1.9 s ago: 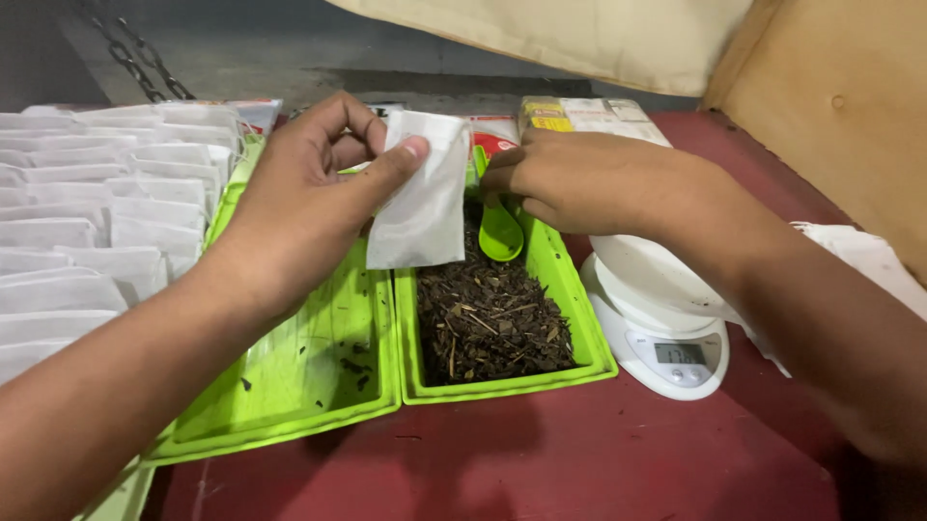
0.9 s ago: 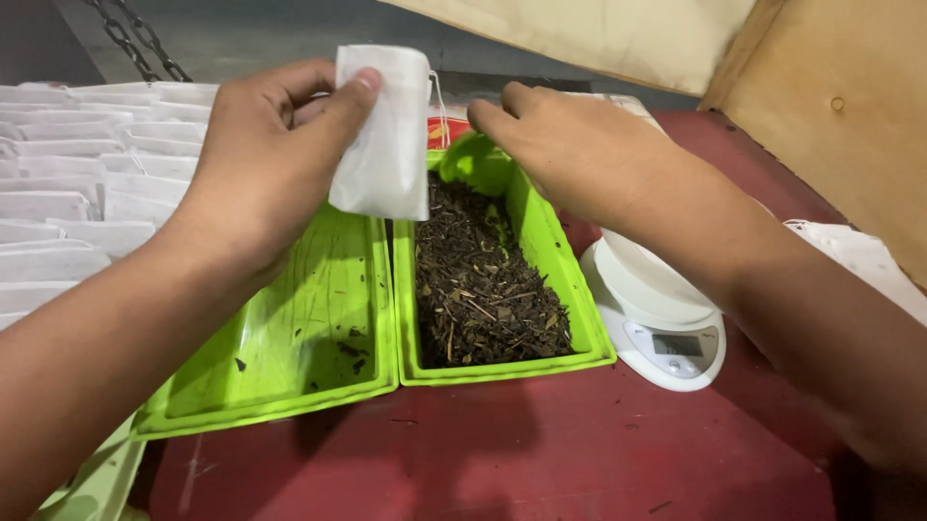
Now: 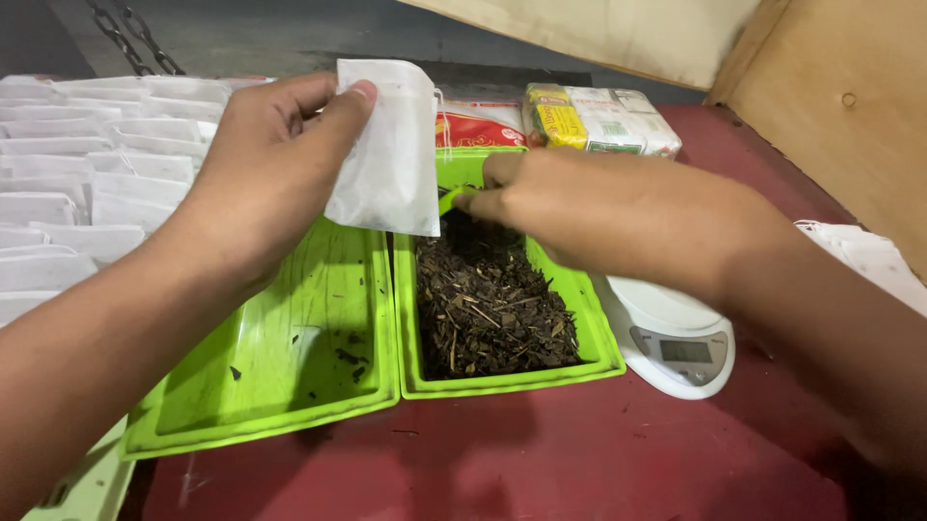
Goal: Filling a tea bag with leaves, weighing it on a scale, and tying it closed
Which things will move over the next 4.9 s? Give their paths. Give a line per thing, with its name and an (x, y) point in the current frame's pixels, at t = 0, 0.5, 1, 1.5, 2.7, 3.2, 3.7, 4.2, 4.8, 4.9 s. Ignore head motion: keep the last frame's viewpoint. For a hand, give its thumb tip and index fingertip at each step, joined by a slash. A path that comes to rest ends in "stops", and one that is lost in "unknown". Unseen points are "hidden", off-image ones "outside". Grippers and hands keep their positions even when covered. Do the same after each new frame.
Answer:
white drawstring tea bag: (385, 148) (388, 148) (386, 151) (393, 163) (338, 99) (353, 115) (408, 202) (407, 256) stops
green plastic spoon: (458, 198) (467, 205) (477, 211) (485, 217) (492, 258) (492, 254) (511, 200) (517, 155) (505, 168) (506, 183)
left hand: (368, 87)/(374, 140) (358, 82)/(322, 149) (360, 81)/(325, 150) (366, 96)/(331, 163) outside/(205, 76) (293, 13)/(261, 96) (390, 141)/(398, 174) (443, 211)/(414, 238) (443, 216)/(437, 241) (442, 221)/(438, 242)
right hand: (570, 201)/(465, 213) (529, 190)/(471, 147) (559, 209)/(465, 206) (574, 200)/(489, 214) (508, 243)/(482, 275) (507, 240)/(485, 270) (546, 157)/(521, 173) (538, 146)/(527, 140) (524, 162)/(528, 154) (529, 162)/(524, 159)

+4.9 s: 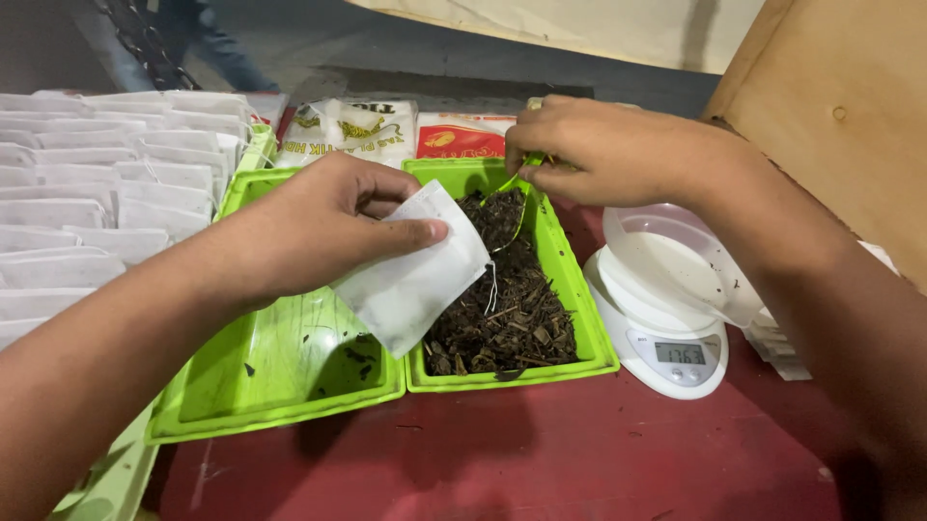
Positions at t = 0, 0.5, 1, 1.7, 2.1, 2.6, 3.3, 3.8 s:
white drawstring tea bag: (414, 269) (409, 248) (427, 254) (427, 263) (432, 278) (426, 279) (435, 264) (445, 189)
green plastic spoon: (508, 195) (535, 164) (529, 152) (534, 151) (528, 179) (539, 153) (507, 156) (470, 113)
left hand: (448, 231)/(444, 251) (448, 244)/(419, 218) (447, 217)/(438, 216) (463, 231)/(431, 218) (458, 225)/(448, 241) (467, 246)/(431, 235) (459, 237)/(443, 214) (459, 208)/(455, 151)
right hand: (530, 176)/(526, 173) (568, 135)/(550, 137) (561, 119)/(538, 121) (554, 127)/(540, 121) (551, 150)/(544, 150) (561, 115)/(547, 122) (521, 130)/(519, 130) (482, 94)/(489, 82)

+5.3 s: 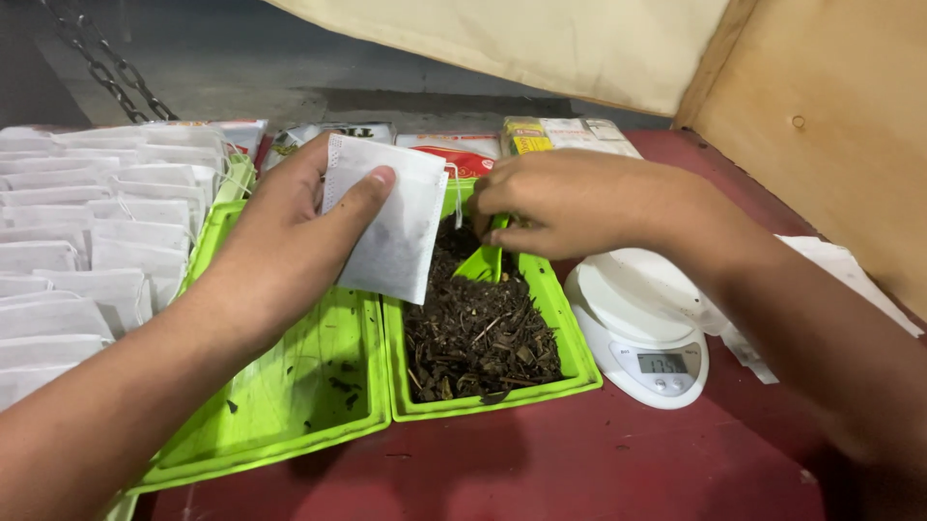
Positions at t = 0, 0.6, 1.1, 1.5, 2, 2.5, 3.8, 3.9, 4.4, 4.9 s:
white drawstring tea bag: (385, 219) (410, 265) (410, 278) (412, 272) (427, 240) (418, 230) (493, 268) (528, 261) (679, 229) (655, 215)
green plastic spoon: (487, 255) (508, 182) (497, 165) (488, 168) (445, 153) (463, 97) (469, 247) (469, 255) stops
clear plastic bowl: (660, 278) (660, 278) (660, 278) (660, 278) (660, 278) (660, 278) (660, 278) (660, 278) (737, 281) (684, 291)
left hand: (386, 171)/(396, 173) (424, 208)/(437, 221) (442, 241)/(433, 239) (442, 239)/(439, 237) (432, 212)/(442, 190) (415, 202)/(431, 201) (496, 250)/(475, 229) (532, 234)/(497, 221) (698, 185)/(677, 177) (671, 167)/(674, 157)
right hand: (491, 244)/(490, 244) (524, 159)/(520, 161) (512, 136)/(514, 137) (493, 143)/(499, 141) (455, 137)/(467, 123) (499, 55)/(522, 74) (683, 327)/(702, 264) (722, 294)/(746, 250) (756, 299)/(753, 200) (715, 354)/(686, 284)

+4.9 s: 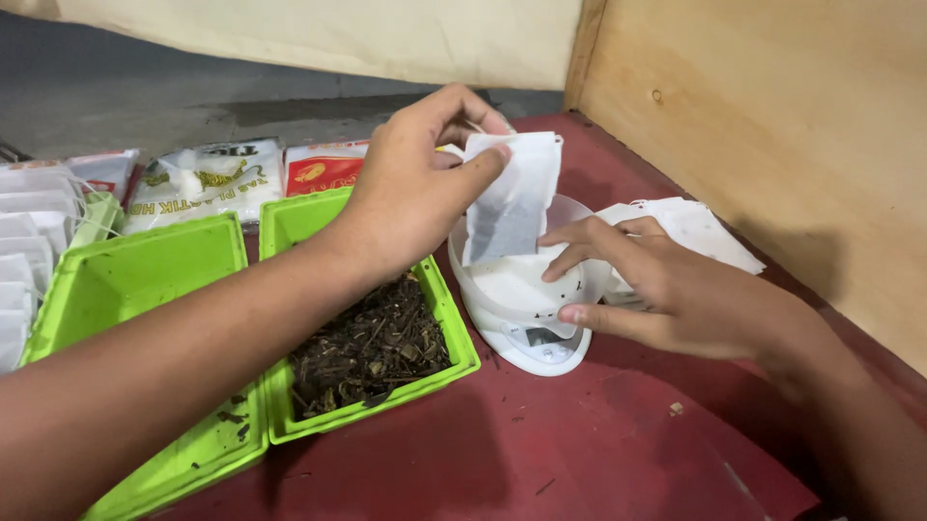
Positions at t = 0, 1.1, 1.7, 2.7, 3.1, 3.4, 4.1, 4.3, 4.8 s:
white drawstring tea bag: (510, 197) (505, 257) stops
green plastic spoon: (343, 260) (343, 260) (343, 260) (343, 260) (353, 261) (339, 247) (434, 292) (438, 297) (442, 336)
clear plastic bowl: (530, 265) (499, 263) stops
left hand: (501, 153)/(501, 143) (462, 424)/(460, 400) (401, 422)/(420, 397) (379, 406)/(411, 402) (367, 429)/(383, 410) (349, 410)/(373, 400) (353, 400)/(383, 390) (361, 396)/(383, 390) (368, 448)/(374, 388)
right hand: (567, 316)/(544, 257) (575, 257)/(533, 259) (553, 276)/(521, 280) (496, 266)/(488, 242) (367, 212)/(341, 211) (390, 202)/(359, 191) (506, 284)/(496, 276) (518, 296)/(488, 271) (499, 333)/(465, 316)

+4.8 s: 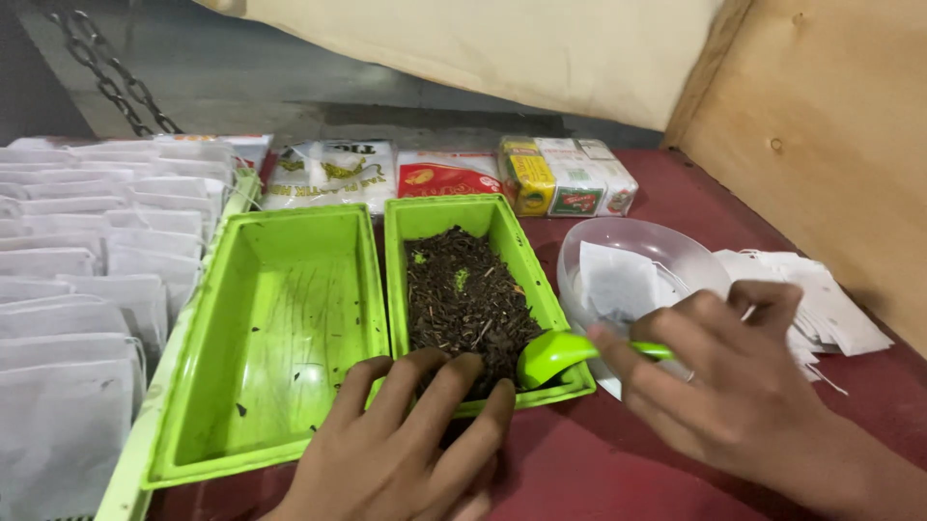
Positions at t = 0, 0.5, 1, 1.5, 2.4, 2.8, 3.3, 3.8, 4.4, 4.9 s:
green plastic spoon: (571, 350) (517, 300) (479, 344) (461, 343) (453, 358) (491, 255) (499, 307) (479, 260) (482, 228) (479, 274)
left hand: (495, 444)/(506, 388) (488, 432)/(487, 372) (469, 404)/(422, 307) (464, 399)/(415, 294) (473, 414)/(414, 280) (475, 416)/(419, 282) (469, 418)/(431, 297) stops
right hand: (623, 358)/(596, 335) (585, 314)/(557, 280) (496, 309)/(554, 314) (484, 318)/(539, 323) (477, 315)/(520, 330) (525, 236)/(554, 256) (539, 275)/(552, 294) (526, 234)/(536, 252) (529, 220)/(515, 225) (510, 273)/(508, 273)

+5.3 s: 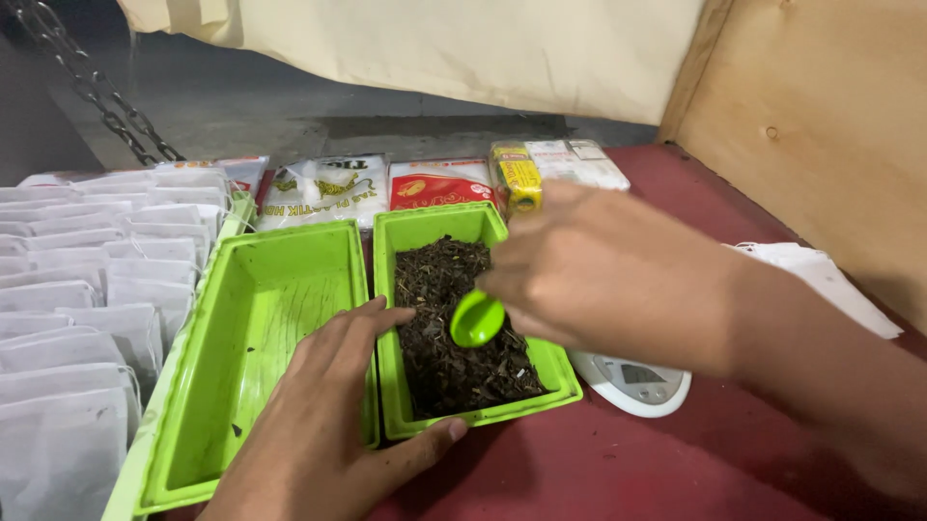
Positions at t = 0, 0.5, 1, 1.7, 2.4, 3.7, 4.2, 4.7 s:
white drawstring tea bag: (620, 300) (620, 300) (620, 300) (620, 300) (619, 289) (654, 251) (630, 301) (630, 307)
green plastic spoon: (479, 314) (469, 234) (504, 241) (725, 226) (750, 243) (804, 177) (788, 222) (749, 246)
left hand: (459, 433)/(419, 319) (458, 434)/(416, 317) (454, 439)/(416, 313) (584, 265)/(585, 256) (605, 250)/(618, 246) (665, 210)/(649, 216) (623, 254)/(627, 247) (605, 255)/(624, 235)
right hand: (504, 296)/(528, 305) (512, 242)/(518, 246) (556, 252)/(521, 210) (794, 225)/(771, 234) (836, 233)/(815, 252) (919, 199)/(882, 191) (905, 234)/(846, 228) (842, 244)/(806, 257)

